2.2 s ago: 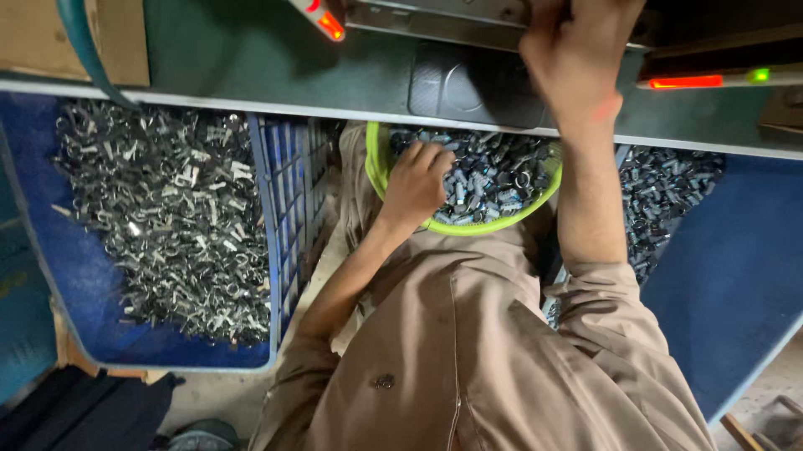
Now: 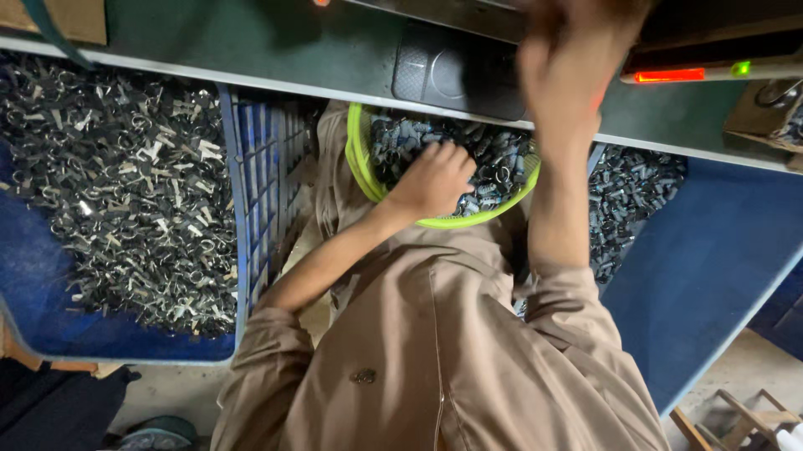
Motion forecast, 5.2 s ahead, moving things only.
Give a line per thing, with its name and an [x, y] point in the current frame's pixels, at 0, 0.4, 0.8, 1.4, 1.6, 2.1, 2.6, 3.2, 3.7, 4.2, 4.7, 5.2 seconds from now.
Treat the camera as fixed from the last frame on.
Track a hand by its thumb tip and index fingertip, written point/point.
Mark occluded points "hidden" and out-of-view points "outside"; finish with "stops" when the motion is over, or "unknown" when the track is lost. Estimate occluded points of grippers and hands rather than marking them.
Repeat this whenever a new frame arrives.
small grey part with blue cap: hidden [470, 186] [468, 181] [470, 190] [468, 167] [566, 37] hidden hidden hidden hidden hidden hidden
metal clip: hidden hidden hidden [437, 220] [409, 227] hidden hidden hidden hidden hidden hidden hidden
small grey part with blue cap: hidden hidden hidden hidden hidden hidden hidden [457, 182] [479, 148] hidden hidden hidden
left hand: [475, 188]/[471, 174] [468, 184]/[477, 177] [459, 186]/[456, 170] [460, 209]/[451, 204] [434, 216]/[427, 212] [414, 189]/[416, 195] [413, 193]/[418, 202] [432, 189]/[425, 179] [240, 192]/[290, 211] [410, 191]/[408, 191] [421, 178]/[415, 174] [445, 191]/[439, 173]
right hand: [548, 26]/outside [477, 188]/[485, 170] [471, 187]/[488, 181] [459, 194]/[486, 177] [458, 175]/[486, 157] [572, 35]/[602, 41] [528, 113]/[538, 98] [453, 182]/[466, 177] [478, 142]/[506, 137] outside [451, 194]/[449, 178] [471, 178]/[473, 166]

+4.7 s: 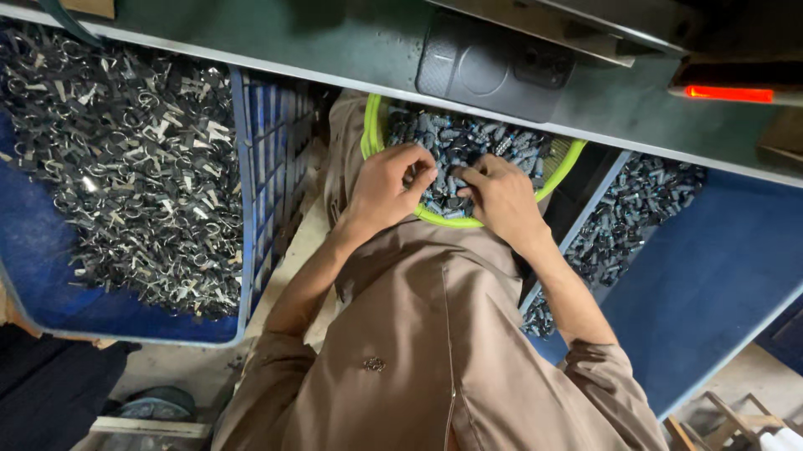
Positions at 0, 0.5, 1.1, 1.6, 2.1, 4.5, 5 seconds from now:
small grey part with blue cap: hidden [487, 169] [469, 184] hidden hidden hidden hidden
left hand: [435, 173]/[429, 169] [461, 191]/[456, 172] [452, 187]/[449, 177] [431, 167]/[436, 161] [409, 177]/[416, 181] [435, 14]/[426, 19] [432, 6]/[422, 13]
right hand: [464, 190]/[462, 174] [487, 177]/[490, 164] [465, 181]/[482, 173] [594, 13]/[624, 5] [512, 146]/[491, 130] unknown

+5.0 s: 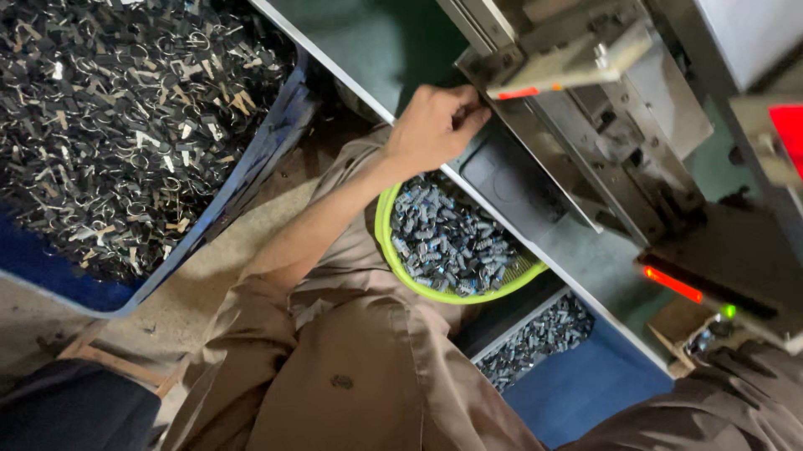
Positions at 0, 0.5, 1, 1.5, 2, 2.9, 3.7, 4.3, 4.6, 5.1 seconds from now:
small grey part with blue cap: hidden hidden [490, 280] [496, 178] [526, 151] [536, 189] hidden hidden hidden hidden
small grey part with blue cap: hidden hidden hidden hidden hidden hidden [477, 288] [460, 271] [458, 288] [455, 307]
flat silver metal strip: hidden hidden hidden hidden outside outside outside outside [403, 94] [438, 315]
left hand: [484, 114]/[472, 114] [473, 201]/[469, 202] [484, 272]/[488, 264] [485, 160]/[499, 169] [539, 122]/[520, 132] [551, 174]/[529, 172] [450, 176]/[444, 172] outside [449, 281]/[459, 261] [437, 320]/[445, 301]

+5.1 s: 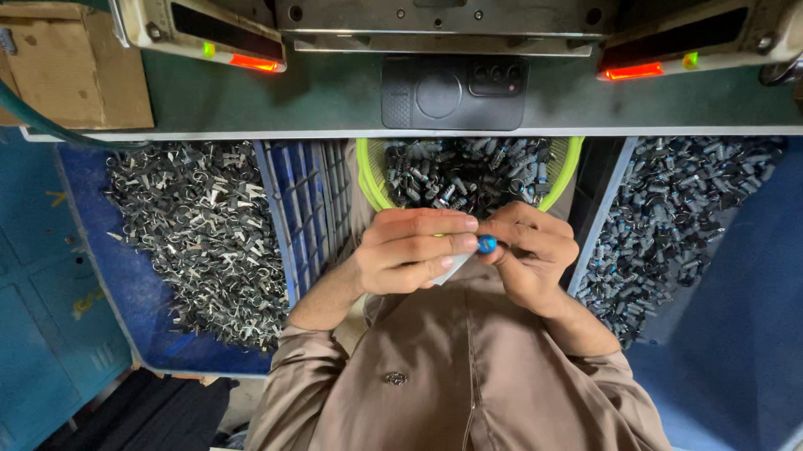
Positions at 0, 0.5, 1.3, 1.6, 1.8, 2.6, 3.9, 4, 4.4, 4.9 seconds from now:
small grey part with blue cap: [487, 244] [481, 245] [474, 243] [489, 208] [487, 178] hidden hidden hidden hidden hidden
left hand: [456, 272]/[441, 253] [463, 258]/[434, 259] [450, 271]/[433, 261] [207, 157]/[186, 138] [44, 48]/[1, 31] [172, 84]/[58, 52] unknown
right hand: [473, 249]/[478, 225] [466, 251]/[475, 224] [461, 243]/[465, 225] [499, 194]/[486, 183] [504, 169]/[487, 149] [425, 217]/[414, 193] [428, 202]/[419, 158] [431, 200]/[419, 158] [442, 185]/[429, 166] [482, 148]/[477, 140]

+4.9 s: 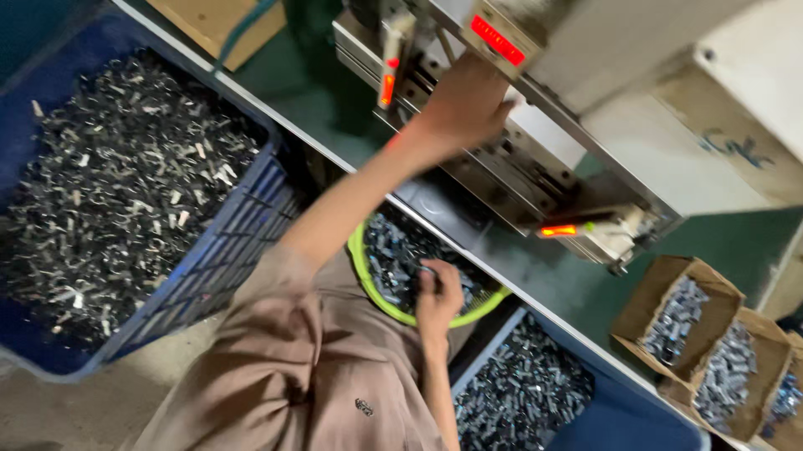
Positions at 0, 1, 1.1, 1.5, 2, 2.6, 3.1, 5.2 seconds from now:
small grey part with blue cap: [427, 269] [426, 268] [427, 267] [424, 258] [460, 273] [515, 163] hidden hidden
left hand: [502, 102]/[503, 80] [368, 154]/[367, 142] [390, 217]/[389, 203] [406, 259]/[405, 250] [379, 241]/[376, 236] [363, 241]/[364, 260] [381, 246]/[379, 254] [378, 253]/[396, 247]
right hand: [425, 262]/[427, 253] [422, 267]/[423, 261] [424, 268]/[427, 260] [424, 264]/[445, 263] [447, 271]/[467, 266] [528, 168]/[526, 163] [402, 251]/[415, 241] unknown

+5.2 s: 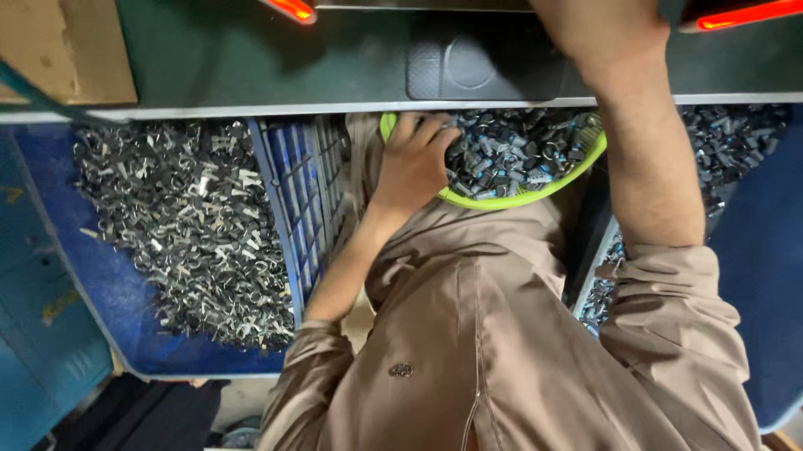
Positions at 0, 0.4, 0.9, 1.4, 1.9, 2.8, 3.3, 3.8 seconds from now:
small grey part with blue cap: hidden hidden [496, 169] [517, 122] hidden hidden hidden hidden
small grey part with blue cap: hidden hidden hidden hidden hidden [476, 177] [565, 55] hidden
left hand: [441, 151]/[456, 131] [460, 152]/[469, 133] [479, 176]/[472, 160] [434, 169]/[434, 166] [436, 189]/[445, 195] [452, 188]/[458, 177] [431, 205]/[431, 190] [456, 159]/[459, 150]

